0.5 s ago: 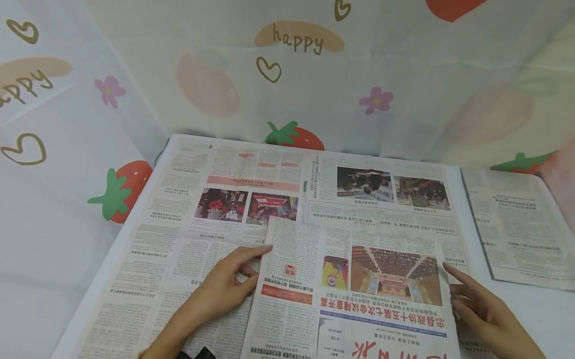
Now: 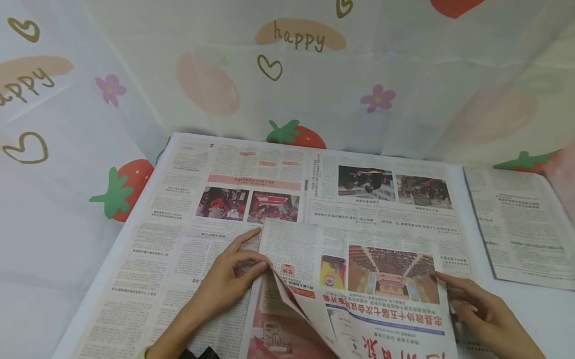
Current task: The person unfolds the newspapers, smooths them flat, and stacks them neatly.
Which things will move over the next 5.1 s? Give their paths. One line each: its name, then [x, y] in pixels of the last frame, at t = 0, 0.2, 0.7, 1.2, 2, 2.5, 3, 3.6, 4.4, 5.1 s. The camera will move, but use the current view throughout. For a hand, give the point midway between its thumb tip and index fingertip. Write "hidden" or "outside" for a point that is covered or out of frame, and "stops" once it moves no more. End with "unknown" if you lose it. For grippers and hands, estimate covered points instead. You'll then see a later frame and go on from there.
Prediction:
newspaper with red masthead: [352, 297] [351, 297] [354, 293] [354, 263] [351, 253] [346, 258] [346, 255] [344, 255] [344, 256] [353, 255]
left hand: [267, 260] [265, 258] [263, 254] [264, 241] [274, 217] [269, 222] [269, 225] [273, 234] [272, 232] [283, 245]
right hand: [427, 280] [429, 279] [421, 282] [429, 260] [415, 244] [413, 242] [411, 244] [402, 240] [285, 240] [274, 242]

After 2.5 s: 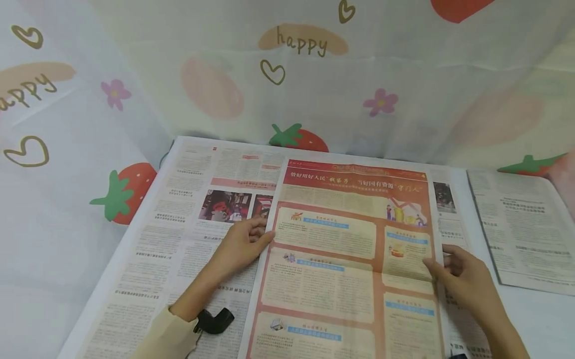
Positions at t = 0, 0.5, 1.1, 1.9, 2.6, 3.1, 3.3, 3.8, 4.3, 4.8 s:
newspaper with red masthead: [349, 261] [349, 259] [347, 258] [346, 259] [356, 258] [355, 256] [356, 256] [354, 258] [336, 256] [323, 258]
left hand: [272, 225] [271, 228] [276, 237] [275, 235] [285, 248] [284, 247] [283, 248] [279, 247] [274, 252] [262, 244]
right hand: [416, 246] [414, 248] [405, 243] [288, 243] [276, 245] [278, 244] [280, 244] [285, 248] [307, 248] [349, 251]

